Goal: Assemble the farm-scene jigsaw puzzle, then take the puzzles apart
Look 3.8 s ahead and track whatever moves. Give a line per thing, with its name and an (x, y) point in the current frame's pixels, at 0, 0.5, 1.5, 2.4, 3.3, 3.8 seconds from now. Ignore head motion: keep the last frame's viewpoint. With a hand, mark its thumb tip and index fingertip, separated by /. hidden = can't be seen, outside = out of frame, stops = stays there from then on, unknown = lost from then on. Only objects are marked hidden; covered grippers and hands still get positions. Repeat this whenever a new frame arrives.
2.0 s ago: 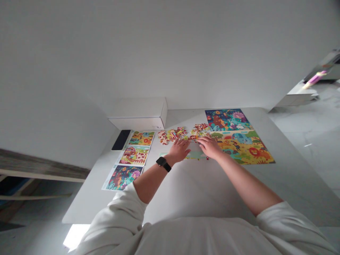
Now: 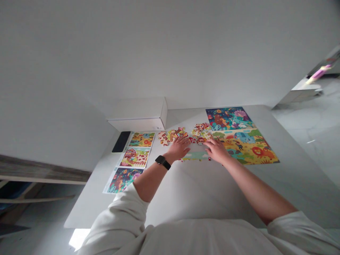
red barn-roof puzzle piece: hidden hidden (173, 134) (174, 153) (177, 153) (170, 158)
left hand: (189, 149)/(191, 143) (181, 135)/(185, 132) (178, 134)/(175, 133) (175, 155)/(171, 148) (168, 154)/(167, 148) (165, 158)/(168, 154)
right hand: (207, 148)/(202, 144) (207, 148)/(202, 144) (223, 153)/(218, 148) (178, 158)/(172, 149) (179, 158)/(175, 152) (175, 161)/(173, 157)

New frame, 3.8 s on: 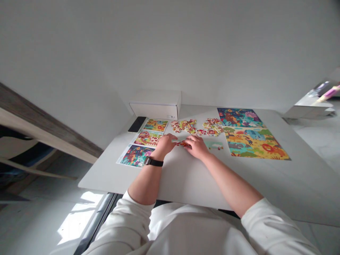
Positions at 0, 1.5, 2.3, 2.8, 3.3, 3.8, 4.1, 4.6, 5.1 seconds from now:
red barn-roof puzzle piece: (180, 144) (184, 143) (183, 143) (187, 144) (188, 144) (186, 140) stops
left hand: (175, 143)/(178, 140) (182, 143)/(183, 141) (181, 142)/(182, 141) (186, 145)/(190, 141) (186, 144)/(189, 143) (187, 146)/(190, 144) (188, 147)/(190, 142) (179, 138)/(182, 137) (172, 135)/(174, 134)
right hand: (185, 147)/(183, 143) (190, 144)/(187, 141) (187, 147)/(184, 145) (197, 138)/(194, 133) (219, 141)/(216, 139) (217, 148)/(214, 144) (217, 146)/(214, 143) (222, 141)/(218, 139) (228, 141)/(224, 140)

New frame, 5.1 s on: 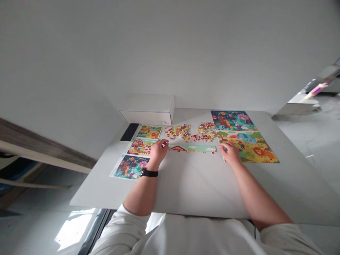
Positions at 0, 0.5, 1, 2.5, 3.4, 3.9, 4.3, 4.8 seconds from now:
left hand: (166, 143)/(168, 142) (167, 143)/(168, 140) (178, 147)/(179, 144) (172, 141)/(172, 135) (176, 142)/(178, 136) (179, 143)/(180, 136) (180, 144)/(181, 139) (178, 144)/(181, 141)
right hand: (221, 146)/(217, 145) (220, 146)/(216, 146) (217, 150)/(212, 150) (218, 147)/(213, 147) (182, 141)/(180, 137) (190, 138)/(190, 133) (184, 138)/(184, 133) (184, 139)/(182, 134)

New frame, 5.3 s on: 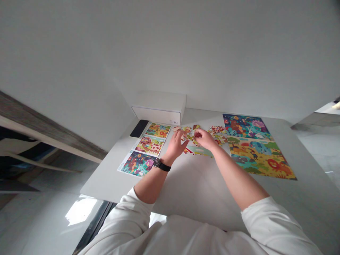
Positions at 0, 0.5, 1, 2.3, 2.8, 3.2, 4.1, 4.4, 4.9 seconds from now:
yellow-green puzzle piece: (193, 138) (209, 149) (223, 160) (225, 158) (222, 160) stops
left hand: (187, 141)/(187, 133) (206, 151)/(206, 150) (223, 158)/(216, 157) (215, 161)/(216, 157) (218, 173)/(221, 166) (219, 174)/(222, 165) (218, 173)/(221, 164) stops
right hand: (194, 138)/(194, 137) (213, 148)/(213, 150) (226, 158)/(226, 156) (228, 156)/(231, 154) (225, 159)/(224, 154) (224, 160)/(222, 158) (225, 161)/(221, 156) stops

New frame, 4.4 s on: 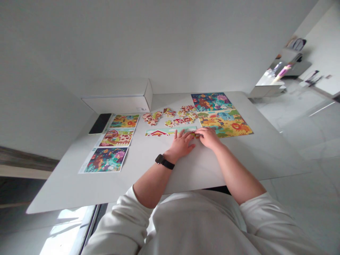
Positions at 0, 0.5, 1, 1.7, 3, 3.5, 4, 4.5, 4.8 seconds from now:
left hand: (194, 145)/(195, 138) (193, 147)/(195, 137) (165, 137)/(165, 130) (162, 135)/(164, 132) (162, 135)/(166, 134) (152, 131)/(155, 127) (148, 132)/(147, 124) (147, 131)/(144, 123) (142, 129)/(136, 122)
right hand: (200, 136)/(193, 134) (200, 136)/(193, 134) (197, 136)/(193, 133) (197, 133)/(193, 130) (185, 117)/(182, 115) (175, 117)/(175, 119) (167, 118)/(165, 116) (165, 119)/(161, 119) (153, 126)/(149, 123)

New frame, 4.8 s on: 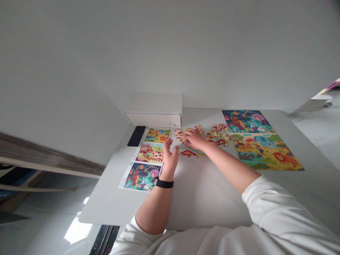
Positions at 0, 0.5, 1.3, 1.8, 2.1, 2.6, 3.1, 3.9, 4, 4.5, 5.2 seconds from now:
red and white patterned puzzle piece: hidden hidden hidden hidden (182, 141) (176, 142) (180, 137) (173, 141) (173, 141) (172, 136) (203, 144)
left hand: (176, 146)/(171, 139) (173, 145)/(168, 139) (175, 145)/(170, 139) (178, 147)/(175, 140) (182, 149)/(179, 137) (179, 144)/(176, 140) (180, 140)/(178, 138) (173, 145)/(173, 140) (173, 146)/(173, 141) (175, 138)/(170, 134) (210, 147)/(202, 145)
right hand: (184, 142)/(180, 138) (196, 141)/(194, 141) (193, 137)/(191, 133) (195, 142)/(190, 139) (223, 145)/(219, 142) (239, 147)/(234, 144) (241, 147)/(234, 144) (241, 147)/(234, 145) (241, 146)/(234, 145) (240, 146)/(233, 145) (242, 145)/(235, 142)

